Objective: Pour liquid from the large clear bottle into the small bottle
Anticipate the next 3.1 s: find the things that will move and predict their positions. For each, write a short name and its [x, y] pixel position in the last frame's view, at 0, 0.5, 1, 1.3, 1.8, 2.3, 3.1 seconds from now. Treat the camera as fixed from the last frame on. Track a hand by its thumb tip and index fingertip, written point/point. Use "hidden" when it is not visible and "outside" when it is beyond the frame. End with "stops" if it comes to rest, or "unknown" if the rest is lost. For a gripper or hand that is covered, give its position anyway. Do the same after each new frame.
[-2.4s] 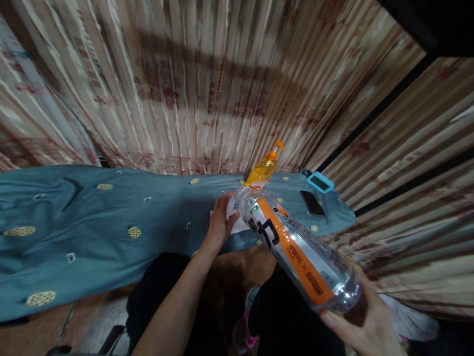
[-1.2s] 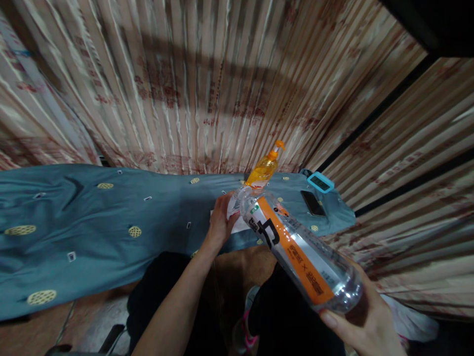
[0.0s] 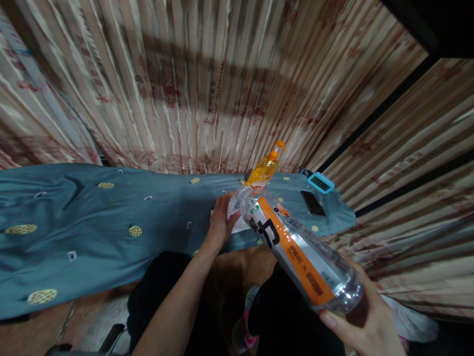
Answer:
large clear bottle with orange label: [298, 253] [297, 253] [294, 255] [293, 257] [291, 258] [290, 259] [287, 261]
right hand: [318, 294]/[326, 259] [315, 297]/[327, 260] [310, 300]/[324, 262] [307, 303]/[326, 266] [305, 303]/[322, 268] [303, 304]/[324, 269] [297, 312]/[320, 267]

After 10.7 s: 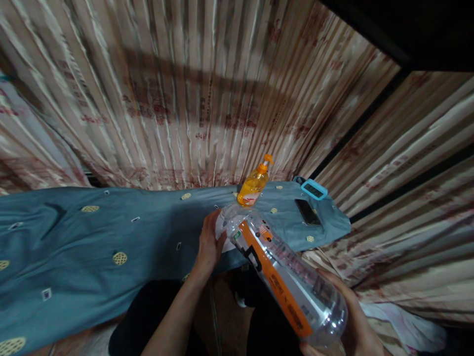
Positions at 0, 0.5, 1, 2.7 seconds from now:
right hand: [307, 330]/[319, 277] [303, 330]/[319, 275] [301, 328]/[318, 275] [296, 330]/[316, 278]

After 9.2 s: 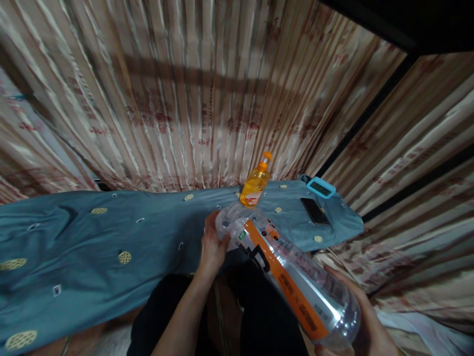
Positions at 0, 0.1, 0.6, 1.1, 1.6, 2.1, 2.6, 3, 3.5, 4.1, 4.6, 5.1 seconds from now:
right hand: [321, 329]/[332, 274] [321, 330]/[332, 274] [323, 332]/[337, 275] [323, 334]/[336, 278] [322, 331]/[335, 277] [323, 332]/[334, 279] [323, 330]/[335, 283] [327, 332]/[338, 281] [327, 330]/[338, 279] [326, 321]/[339, 277] stops

